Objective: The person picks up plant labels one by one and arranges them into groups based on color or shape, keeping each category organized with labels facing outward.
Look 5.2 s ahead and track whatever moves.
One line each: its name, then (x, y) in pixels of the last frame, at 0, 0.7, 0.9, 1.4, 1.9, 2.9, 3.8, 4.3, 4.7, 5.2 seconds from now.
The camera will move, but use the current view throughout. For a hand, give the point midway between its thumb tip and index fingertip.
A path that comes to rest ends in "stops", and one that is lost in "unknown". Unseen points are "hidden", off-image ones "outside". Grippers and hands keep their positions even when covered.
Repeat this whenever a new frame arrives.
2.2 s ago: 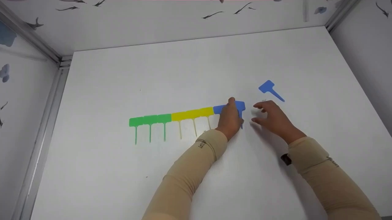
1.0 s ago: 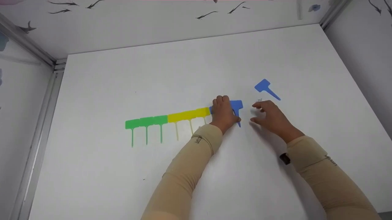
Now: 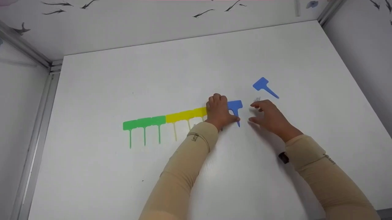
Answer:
left hand: (235, 109) (235, 110) (235, 111) (235, 111) (236, 112) (245, 117) stops

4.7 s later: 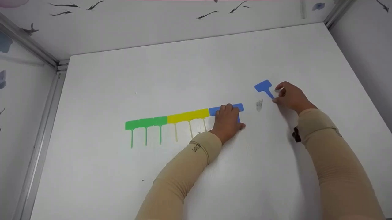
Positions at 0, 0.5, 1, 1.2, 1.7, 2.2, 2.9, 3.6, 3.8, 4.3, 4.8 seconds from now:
blue T-shaped plant label: (264, 87) (264, 87) (263, 88) (263, 88) (262, 89) (264, 88) (267, 87) (270, 87) (271, 88) (269, 92) (266, 99)
right hand: (276, 96) (276, 90) (271, 89) (270, 89) (269, 91) (270, 91) (273, 90) (275, 90) (276, 91) (275, 95) (271, 101)

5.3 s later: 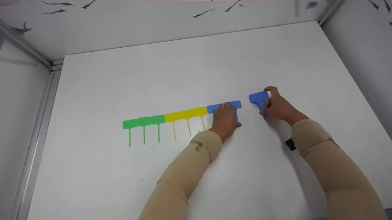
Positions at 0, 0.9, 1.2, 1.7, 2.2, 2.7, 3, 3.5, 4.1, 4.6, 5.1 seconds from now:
blue T-shaped plant label: (259, 99) (253, 102) (251, 103) stops
right hand: (265, 101) (259, 104) (257, 105) stops

